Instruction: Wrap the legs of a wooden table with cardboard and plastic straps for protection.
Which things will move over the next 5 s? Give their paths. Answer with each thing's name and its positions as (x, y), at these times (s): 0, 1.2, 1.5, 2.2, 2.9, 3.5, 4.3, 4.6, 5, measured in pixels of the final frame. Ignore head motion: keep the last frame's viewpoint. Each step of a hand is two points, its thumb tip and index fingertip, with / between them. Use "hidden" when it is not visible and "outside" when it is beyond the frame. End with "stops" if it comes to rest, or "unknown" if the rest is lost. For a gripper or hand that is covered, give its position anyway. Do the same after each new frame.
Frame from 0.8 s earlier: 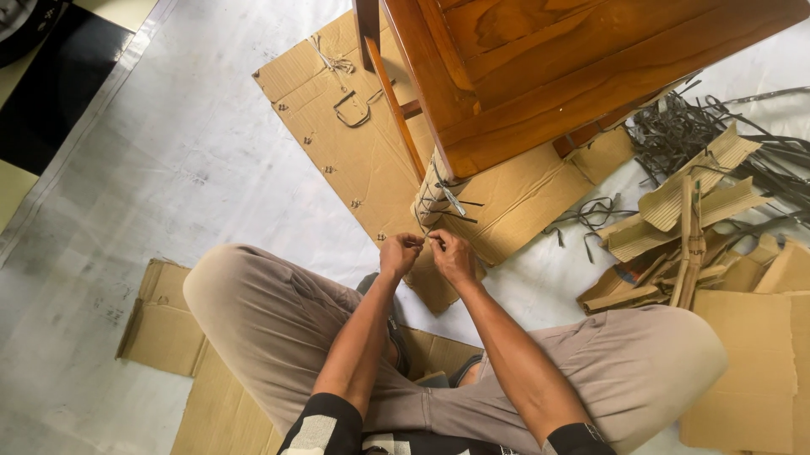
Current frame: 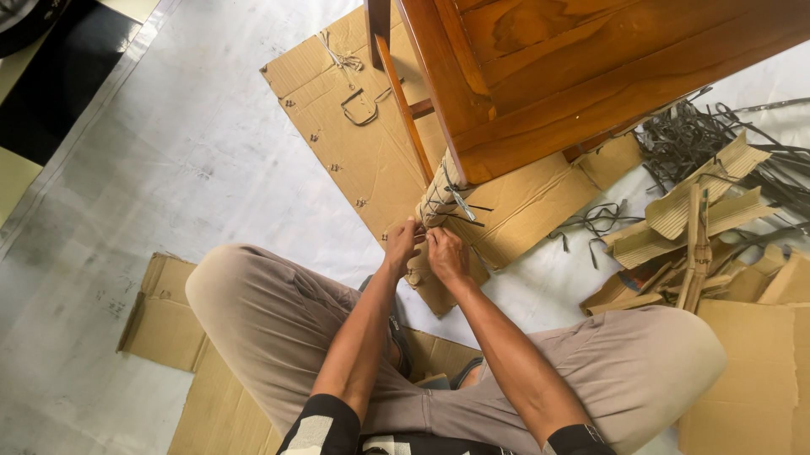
black plastic strap: (423, 229) (425, 227) (427, 220) (435, 215) (426, 217) stops
right hand: (429, 236)/(427, 237) (437, 239)/(433, 235) (443, 230)/(447, 233) (451, 233)/(452, 233) (436, 240)/(433, 229) (430, 230)/(422, 221) (430, 226)/(426, 219) stops

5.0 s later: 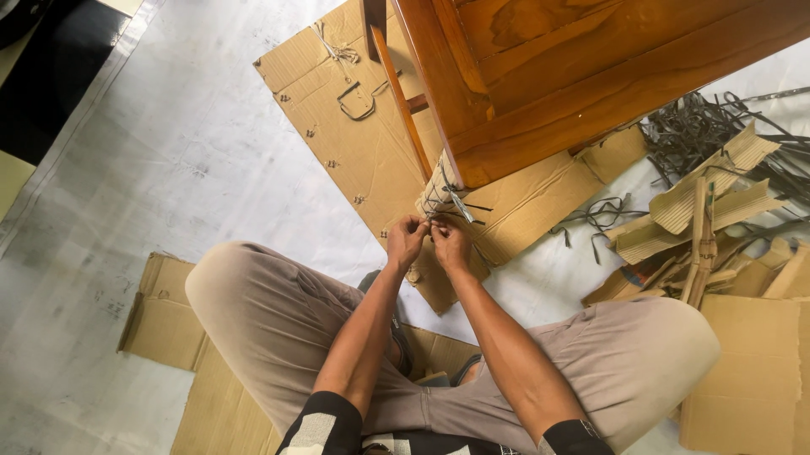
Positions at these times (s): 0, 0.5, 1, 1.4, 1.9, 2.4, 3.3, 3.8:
black plastic strap: (429, 220) (426, 224) (429, 221) (431, 218) (432, 219) (432, 223) (438, 235) (438, 235)
left hand: (427, 225)/(426, 226) (424, 232)/(423, 219) (421, 223)/(422, 220) (418, 216)/(418, 214) (417, 213)/(416, 211) (423, 224)/(418, 219) (413, 207)/(412, 203) (389, 49)/(387, 41)
right hand: (434, 227)/(433, 225) (430, 230)/(428, 222) (433, 228)/(435, 227) (445, 231)/(448, 238) (441, 241)/(444, 242) (446, 245)/(448, 245) (463, 228)/(469, 223) (622, 146)/(658, 125)

